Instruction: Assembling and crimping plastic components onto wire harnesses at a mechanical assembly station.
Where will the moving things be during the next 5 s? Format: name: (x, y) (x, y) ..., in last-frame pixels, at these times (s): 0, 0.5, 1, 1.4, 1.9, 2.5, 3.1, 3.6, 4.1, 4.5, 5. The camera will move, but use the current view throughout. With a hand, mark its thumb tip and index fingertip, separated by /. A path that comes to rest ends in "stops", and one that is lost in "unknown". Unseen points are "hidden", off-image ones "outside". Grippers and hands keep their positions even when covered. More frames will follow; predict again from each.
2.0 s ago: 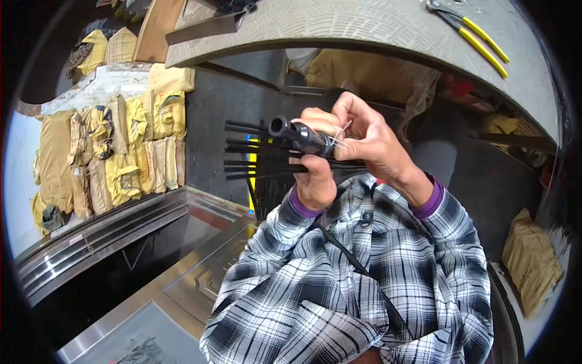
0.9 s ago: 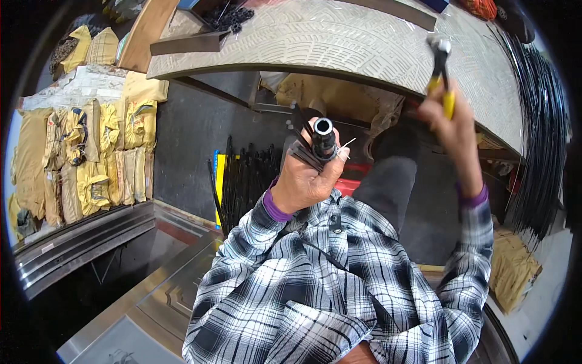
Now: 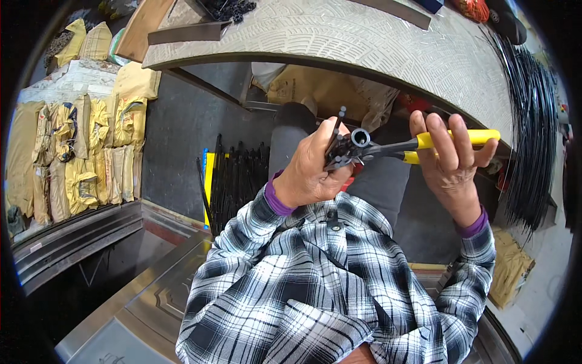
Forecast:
yellow-handled end-cutting pliers: (414, 147) (394, 176) (405, 229) (402, 230) (402, 212) (383, 183) (378, 124) (388, 127) (362, 137) (375, 149) (379, 193)
wired bundle of black ribs with plastic tube: (348, 149) (352, 165) (346, 211) (341, 210) (335, 197) (332, 173) (278, 175) (279, 161) (276, 157) (276, 161) (290, 184)
left hand: (347, 163)/(344, 116) (347, 173)/(344, 132) (350, 242)/(379, 200) (347, 245)/(377, 204) (353, 235)/(374, 189) (359, 204)/(359, 158) (321, 172)/(304, 117) (314, 157)/(293, 106) (314, 154)/(290, 103) (312, 158)/(294, 109) (320, 220)/(335, 148)
right hand: (420, 121)/(412, 117) (411, 160)/(405, 146) (418, 260)/(399, 221) (413, 260)/(395, 233) (414, 245)/(406, 209) (391, 196)/(387, 175) (331, 166)/(334, 137) (346, 176)/(355, 132) (345, 149)/(347, 129) (360, 143)/(352, 117) (386, 222)/(365, 199)

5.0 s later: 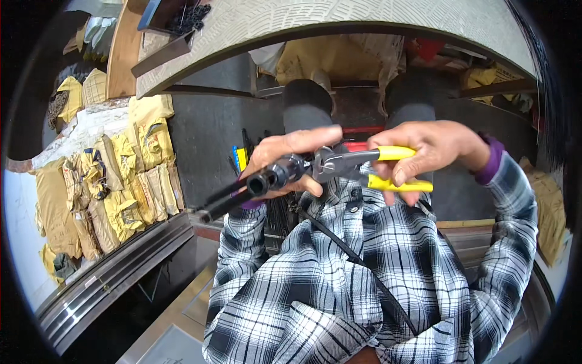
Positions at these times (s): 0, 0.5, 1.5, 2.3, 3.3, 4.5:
yellow-handled end-cutting pliers: (368, 167) (374, 165) (367, 154) (352, 127) outside (376, 54)
wired bundle of black ribs with plastic tube: (280, 175) (279, 162) (282, 116) (265, 127) (266, 122) (328, 116)
left hand: (320, 206)/(324, 121) (320, 196)/(335, 133) (259, 128)/(327, 107) (248, 144)/(297, 109) (255, 127)/(291, 94) (324, 127)/(336, 111)
right hand: (400, 196)/(374, 170) (418, 202)/(373, 141) (395, 176)/(396, 190) (373, 151)/(350, 118) outside (344, 100)/(344, 93)

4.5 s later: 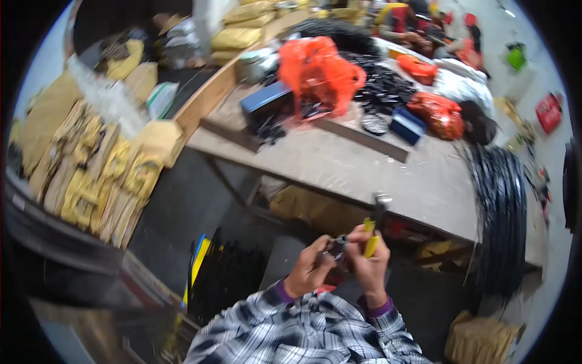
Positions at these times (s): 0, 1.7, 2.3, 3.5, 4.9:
yellow-handled end-cutting pliers: (373, 226) (351, 250) (354, 253) (361, 271) (397, 180)
wired bundle of black ribs with plastic tube: (333, 249) (293, 246) (305, 253) (309, 263) (329, 250)
left hand: (329, 255)/(337, 249) (292, 250)/(316, 242) (302, 255)/(323, 249) (310, 271)/(326, 259) (339, 261)/(336, 234)
right hand: (345, 244)/(347, 240) (356, 253)/(353, 246) (369, 252)/(359, 232) (381, 286)/(368, 278) (313, 269)/(314, 252)

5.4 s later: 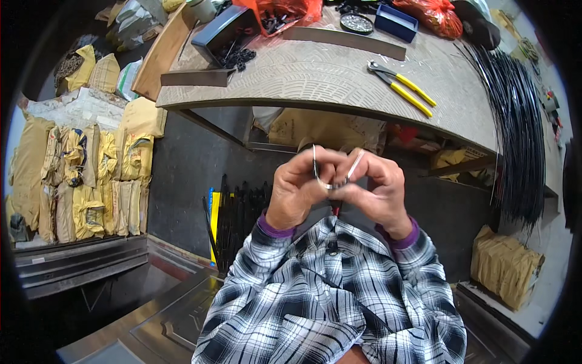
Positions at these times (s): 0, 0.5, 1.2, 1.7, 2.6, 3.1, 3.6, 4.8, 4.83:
wired bundle of black ribs with plastic tube: (334, 187) (288, 164) (334, 124) (411, 129) (403, 130) (393, 122) (385, 125) (321, 191) (321, 189)
black plastic ring cap: hidden hidden (334, 98) (413, 110) (417, 114) (399, 110) (397, 117) (324, 185) (323, 183)
left hand: (334, 188)/(339, 164) (290, 172)/(293, 159) (342, 134)/(335, 111) (415, 139)/(410, 120) (416, 138)/(411, 123) (393, 132)/(390, 111) (393, 138)/(386, 107) (313, 190)/(328, 174) (313, 190)/(328, 174)
right hand: (332, 194)/(346, 180) (269, 63)/(263, 49) (343, 102)/(338, 89) (422, 115)/(414, 106) (421, 124)/(425, 116) (406, 121)/(407, 105) (403, 126)/(404, 113) (331, 206)/(344, 185) (330, 204)/(343, 184)

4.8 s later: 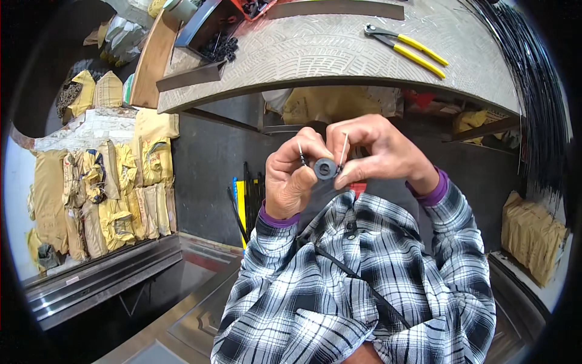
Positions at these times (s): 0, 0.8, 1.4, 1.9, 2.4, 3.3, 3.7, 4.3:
yellow-handled end-cutting pliers: (402, 45) (402, 45) (402, 45) (402, 45) (393, 41) (384, 124) (379, 157) (396, 168)
wired bundle of black ribs with plastic tube: (324, 176) (331, 156) (310, 177) (329, 180) (315, 160) (321, 155) (320, 172) (348, 188)
black plastic ring cap: (325, 168) (317, 149) (295, 181) (317, 180) (310, 154) (314, 151) (314, 170) (342, 189)
left hand: (311, 180)/(330, 158) (301, 147)/(306, 125) (317, 187)/(304, 157) (342, 187)/(328, 168) (316, 174)/(329, 145) (305, 162)/(331, 147) (328, 185)/(330, 135) (373, 213)/(367, 163)
right hand: (336, 191)/(349, 167) (323, 161)/(326, 140) (327, 173)/(319, 165) (334, 180)/(326, 170) (404, 53)/(410, 40) (407, 88)/(359, 88) (402, 161)/(398, 143) (426, 157)/(410, 135)

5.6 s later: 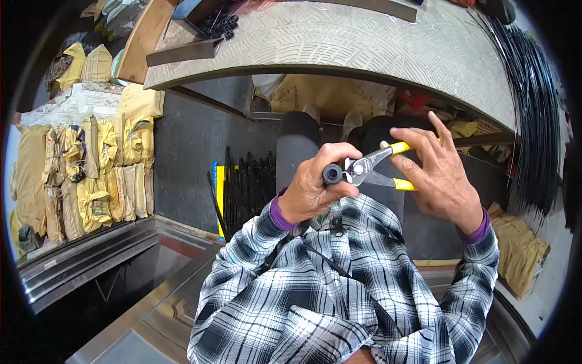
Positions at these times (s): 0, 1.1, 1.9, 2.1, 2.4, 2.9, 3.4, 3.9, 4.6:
yellow-handled end-cutting pliers: (385, 167) outside (392, 73) (421, 103) (465, 169) (456, 184) (443, 181) (363, 154) (346, 148)
wired bundle of black ribs with plastic tube: (336, 177) (308, 138) (334, 135) (350, 160) (370, 181) (366, 183) (353, 180) (299, 168) (305, 160)
black plastic ring cap: (332, 174) (307, 133) (332, 131) (348, 155) (368, 177) (364, 179) (351, 176) (289, 158) (299, 156)
left hand: (358, 207)/(357, 155) (302, 135)/(331, 121) (329, 135)/(350, 109) (348, 163)/(365, 133) (371, 188)/(383, 164) (365, 193)/(378, 166) (352, 196)/(366, 163) (274, 171)/(315, 146) (288, 165)/(322, 141)
right hand: (414, 173)/(399, 156) outside (351, 116)/(354, 102) (360, 136)/(370, 123) (392, 175)/(385, 164) (377, 190)/(375, 170) (359, 182)/(365, 173) (383, 153)/(381, 144) (400, 144)/(379, 110)

